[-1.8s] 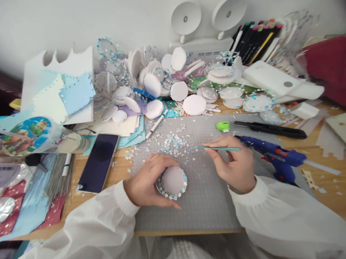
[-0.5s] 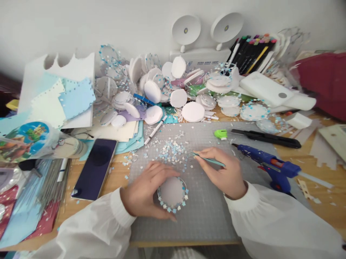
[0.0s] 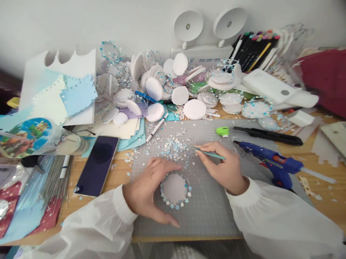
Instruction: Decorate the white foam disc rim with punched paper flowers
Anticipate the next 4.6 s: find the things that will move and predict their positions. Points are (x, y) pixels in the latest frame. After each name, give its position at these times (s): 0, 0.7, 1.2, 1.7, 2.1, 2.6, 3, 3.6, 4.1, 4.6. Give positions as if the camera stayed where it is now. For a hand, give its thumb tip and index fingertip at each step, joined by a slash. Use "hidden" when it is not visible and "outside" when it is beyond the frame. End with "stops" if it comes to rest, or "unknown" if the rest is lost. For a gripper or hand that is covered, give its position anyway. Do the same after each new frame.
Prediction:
teal tweezers: (210, 154) (215, 151) (210, 151) (216, 149) (217, 160) (204, 174) (206, 166) (201, 162) (200, 162) (209, 154)
tiny punched paper flower: hidden hidden hidden hidden (182, 157) (171, 165) (169, 169) (172, 167) (173, 169) (182, 158)
left hand: (178, 230)/(183, 170) (173, 199)/(180, 170) (173, 198)/(180, 170) (172, 196)/(180, 170) (168, 168)/(174, 165) (171, 169)/(173, 168) (168, 164)/(170, 172) (172, 169)/(173, 174) (173, 172)/(174, 176) (161, 156)/(165, 154)
right hand: (199, 153)/(199, 153) (202, 150)/(204, 150) (198, 151)/(200, 150) (203, 148)/(206, 149) (203, 161)/(210, 161) (194, 176)/(198, 175) (198, 169)/(203, 168) (195, 164)/(200, 164) (193, 165)/(198, 165) (203, 155)/(208, 155)

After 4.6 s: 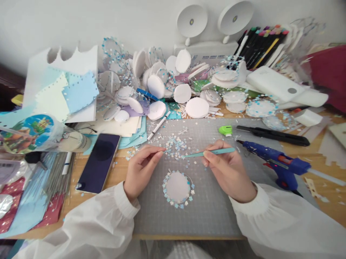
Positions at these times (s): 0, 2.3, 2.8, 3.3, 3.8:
teal tweezers: (212, 153) hidden (168, 220) (143, 202) (142, 214)
tiny punched paper flower: (184, 157) hidden (162, 177) (161, 167) hidden
left hand: (162, 155)/(166, 152) (170, 177)/(171, 185) (167, 197)/(167, 205) (160, 178)/(152, 191) (167, 197)/(151, 204)

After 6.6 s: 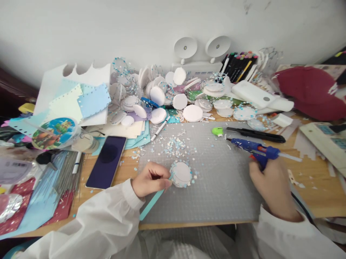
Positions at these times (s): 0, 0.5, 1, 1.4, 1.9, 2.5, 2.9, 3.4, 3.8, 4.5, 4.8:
teal tweezers: (155, 199) (155, 198) (155, 197) (156, 196) (158, 192) stops
blue hot glue gun: (258, 150) (275, 135) (229, 133) (250, 132) (209, 146) (205, 149) stops
left hand: (173, 183)/(161, 192) (174, 183)/(159, 192) (173, 182)/(160, 191) (173, 179)/(161, 189) (173, 175)/(161, 186) stops
right hand: (254, 160)/(256, 158) (256, 149)/(274, 157) (231, 143)/(235, 142) (239, 145)/(251, 151) (205, 157)/(217, 167) (203, 159)/(213, 168) stops

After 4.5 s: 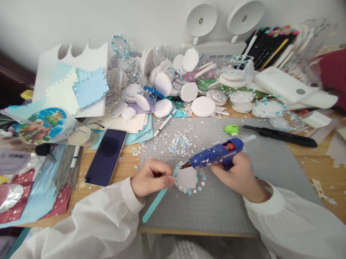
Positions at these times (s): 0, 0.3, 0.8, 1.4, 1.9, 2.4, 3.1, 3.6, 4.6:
teal tweezers: (159, 197) (159, 197) (158, 199) (158, 197) (158, 199) (190, 237) (242, 182) (250, 168) (242, 178)
blue hot glue gun: (218, 153) (217, 153) (218, 155) (232, 147) (298, 158) (300, 161) stops
tiny punched paper flower: (178, 168) (178, 168) (177, 169) (176, 169) (174, 168) (190, 161) (216, 151) (208, 161) (202, 172)
left hand: (179, 181)/(164, 190) (177, 180)/(163, 190) (178, 182)/(162, 190) (176, 182)/(162, 191) (173, 179)/(164, 191) (195, 198)/(192, 219) (216, 192)/(210, 166) (198, 208)/(199, 166) (200, 205)/(195, 166)
right hand: (214, 162)/(225, 171) (213, 162)/(223, 171) (213, 161)/(226, 172) (217, 155)/(229, 167) (285, 166)/(290, 158) unknown

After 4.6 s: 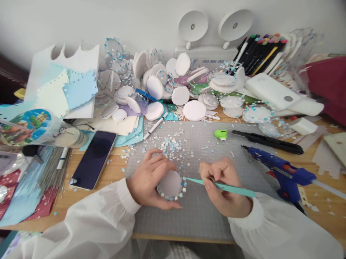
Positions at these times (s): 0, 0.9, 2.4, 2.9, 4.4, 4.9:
teal tweezers: (221, 186) (212, 173) (211, 178) (211, 178) (222, 162) (219, 159)
white foam disc with flower rim: (170, 185) (170, 188) (169, 193) (168, 194) (170, 187) (170, 187)
tiny punched paper flower: (184, 178) (184, 182) (183, 190) (182, 190) (184, 183) (184, 183)
left hand: (182, 211)/(180, 172) (180, 214)/(179, 174) (178, 224)/(181, 181) (178, 223)/(181, 181) (180, 214)/(180, 175) (179, 212)/(180, 175)
right hand: (206, 177)/(217, 182) (203, 168)/(211, 169) (202, 175)/(208, 173) (201, 176)/(207, 174) (208, 156)/(215, 158) (207, 153)/(212, 155)

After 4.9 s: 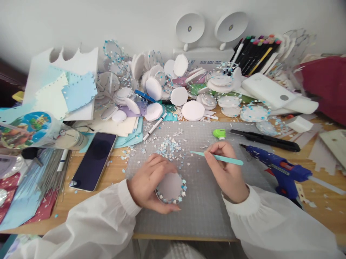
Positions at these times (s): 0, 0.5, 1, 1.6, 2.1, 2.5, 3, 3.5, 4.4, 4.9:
teal tweezers: (218, 158) (218, 158) (213, 166) (213, 167) (214, 168) (214, 161) (212, 155) (204, 150) (204, 152) (209, 150)
left hand: (180, 211)/(180, 174) (180, 212)/(180, 174) (181, 211)/(180, 174) (180, 211)/(180, 174) (180, 208)/(180, 174) (179, 207)/(180, 174) (180, 207)/(179, 174) (180, 208)/(181, 176) (180, 209)/(181, 176) (180, 220)/(181, 176)
right hand: (206, 152)/(212, 153) (205, 153)/(209, 154) (198, 161)/(201, 159) (197, 162)/(202, 161) (200, 163)/(211, 165) (201, 155)/(209, 158) (198, 152)/(201, 151) (194, 147)/(195, 149) (194, 151)/(196, 153) (199, 148)/(205, 151)

